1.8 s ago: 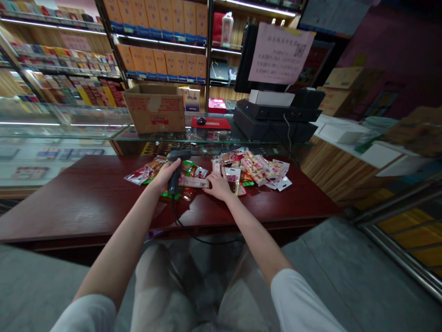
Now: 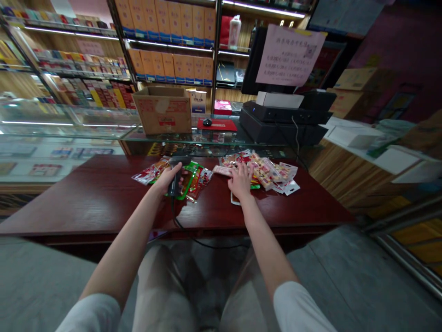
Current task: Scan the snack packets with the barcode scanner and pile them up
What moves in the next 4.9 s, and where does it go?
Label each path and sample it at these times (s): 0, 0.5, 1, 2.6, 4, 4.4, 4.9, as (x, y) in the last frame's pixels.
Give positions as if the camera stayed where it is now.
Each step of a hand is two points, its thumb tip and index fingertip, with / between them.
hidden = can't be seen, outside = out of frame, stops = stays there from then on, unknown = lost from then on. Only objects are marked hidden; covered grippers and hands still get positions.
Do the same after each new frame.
black barcode scanner: (177, 171) (174, 175) (175, 173) (219, 183) (176, 165) (199, 168) (206, 172)
red and clear snack packet: (199, 183) (199, 183) (210, 172) (260, 173) (235, 172) stops
green snack packet: (185, 181) (185, 181) (185, 181) (185, 181) (200, 172) (228, 156) (231, 155)
left hand: (184, 162)/(184, 170) (176, 165)/(179, 172) (179, 165)/(180, 171) (222, 175)/(228, 184) (174, 152)/(181, 162) (203, 158)/(207, 166) (210, 162)/(212, 170)
right hand: (231, 178)/(230, 170) (222, 172)/(220, 169) (224, 162)/(225, 164) (258, 157)/(256, 160) (212, 164)/(215, 164) (240, 157)/(242, 157) (243, 156)/(244, 158)

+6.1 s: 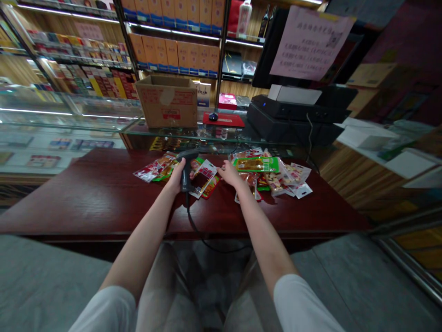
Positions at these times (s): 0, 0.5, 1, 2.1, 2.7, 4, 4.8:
black barcode scanner: (187, 168) (184, 168) (194, 175) (181, 167) (183, 170) (196, 176) (188, 170)
white-edged dark snack packet: (202, 178) (212, 174) (237, 157) (267, 151) (250, 158) (250, 158) hidden
red-orange snack packet: (211, 186) (211, 186) (211, 186) (211, 186) (211, 186) (225, 166) (246, 162)
right hand: (216, 169)/(219, 164) (220, 162)/(219, 164) (248, 157)/(251, 154) (265, 154)/(276, 142) (220, 168)/(218, 161) (228, 163)/(234, 158) (229, 160)/(228, 155)

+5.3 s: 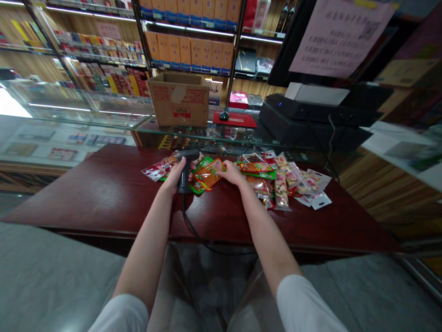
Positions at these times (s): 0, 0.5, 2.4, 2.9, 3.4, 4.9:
black barcode scanner: (195, 171) (193, 172) hidden (184, 168) (190, 169) (167, 163)
orange snack packet: (210, 174) (255, 161) (254, 163) (262, 164) hidden hidden
green snack packet: (200, 176) (200, 176) (200, 176) (202, 173) (241, 153) (262, 164)
right hand: (217, 173)/(222, 169) (248, 162)/(255, 161) (253, 161)/(249, 156) (203, 172)/(214, 167) (244, 157)/(250, 156) (275, 163)/(281, 155)

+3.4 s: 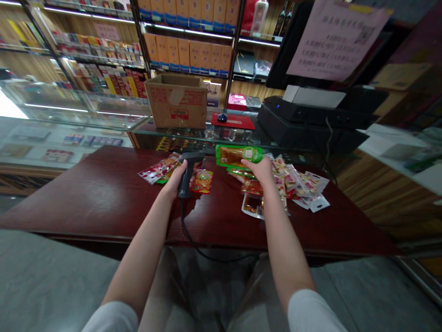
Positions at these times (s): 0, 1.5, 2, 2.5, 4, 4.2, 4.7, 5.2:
black barcode scanner: (187, 172) (163, 165) (165, 169) (170, 170) (188, 166) (179, 166) (179, 168) (171, 164)
green snack packet: (239, 156) (260, 166) (246, 163) stops
orange snack packet with red border: (202, 181) (202, 181) (202, 181) (228, 159) (252, 159) (263, 165) (272, 170) (272, 170)
left hand: (187, 159)/(198, 170) (171, 160)/(171, 163) (174, 163)/(174, 166) (179, 163)/(177, 166) (196, 158)/(197, 167) (187, 157)/(186, 163) (184, 159)/(187, 165) (174, 152)/(180, 159)
right hand: (242, 159)/(248, 159) (273, 166)/(279, 158) (201, 184)/(208, 171) (234, 158)/(238, 149) (272, 143)/(273, 149) (271, 147)/(276, 145) (212, 159)/(211, 155) (202, 171)/(205, 167)

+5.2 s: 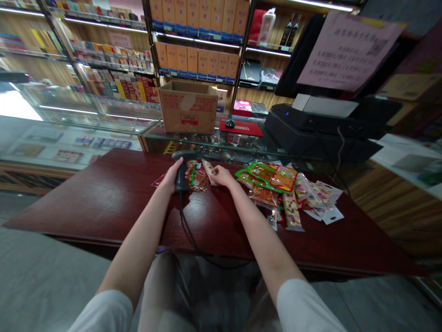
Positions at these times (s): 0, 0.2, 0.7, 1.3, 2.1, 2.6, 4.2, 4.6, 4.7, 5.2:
black barcode scanner: (181, 169) (180, 168) (203, 180) (198, 175) (178, 175) (179, 171) (179, 170) (172, 170) (173, 171) (186, 172)
pink nougat bar: (210, 172) (221, 170) (243, 163) (246, 160) (272, 179) stops
red and clear snack packet: (200, 178) (200, 178) (200, 178) (200, 178) (200, 178) hidden (269, 170) (271, 171) (265, 170) (228, 190)
green snack packet: (191, 174) (191, 174) (191, 174) (191, 174) (191, 174) (191, 174) (191, 174) (191, 174) (191, 174) (206, 180)
left hand: (184, 157)/(190, 164) (183, 157)/(189, 165) (205, 169)/(212, 179) (203, 165)/(206, 175) (186, 163)/(187, 169) (186, 160)/(190, 170) (179, 156)/(188, 167) (175, 158)/(180, 166) (177, 159)/(181, 167) (188, 158)/(195, 167)
right hand: (210, 176)/(213, 173) (225, 172)/(224, 168) (247, 173)/(247, 164) (250, 169)/(250, 161) (225, 174)/(227, 169) unknown

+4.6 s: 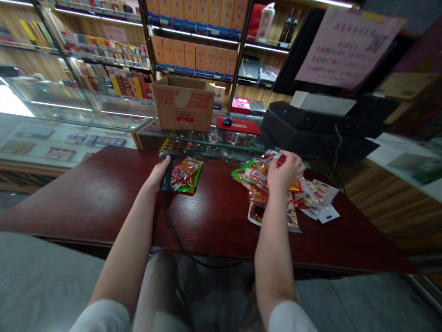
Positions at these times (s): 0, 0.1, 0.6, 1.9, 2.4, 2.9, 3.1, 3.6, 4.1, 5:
black barcode scanner: (167, 169) (168, 170) (182, 171) (186, 173) (193, 177) (200, 182) (195, 178) (188, 179) (176, 171) (184, 169)
red and clear snack packet: (268, 170) (262, 169) (223, 190) stops
green snack packet: (189, 177) (189, 177) (202, 179) (247, 159) (248, 164) (247, 165) (251, 161) (270, 172) (256, 168) (256, 168)
red and clear snack packet: (183, 171) (183, 171) (183, 171) (183, 171) (183, 171) (183, 171) (183, 171) (183, 171) (201, 176) (210, 166)
left hand: (170, 157)/(176, 164) (172, 157)/(177, 165) (184, 156)/(191, 165) (187, 160)/(196, 169) (196, 165)/(205, 175) (201, 170)/(210, 182) (197, 163)/(206, 176) (190, 163)/(196, 172) (174, 155)/(184, 164) (180, 155)/(196, 165)
right hand: (274, 160)/(276, 155) (264, 157)/(263, 152) (206, 176)/(210, 167) (239, 161)/(239, 158) (241, 158)/(230, 159) (241, 160)/(236, 160) (246, 158)/(242, 155) (281, 171)/(284, 167) (200, 182)/(216, 167) (214, 175)/(212, 165)

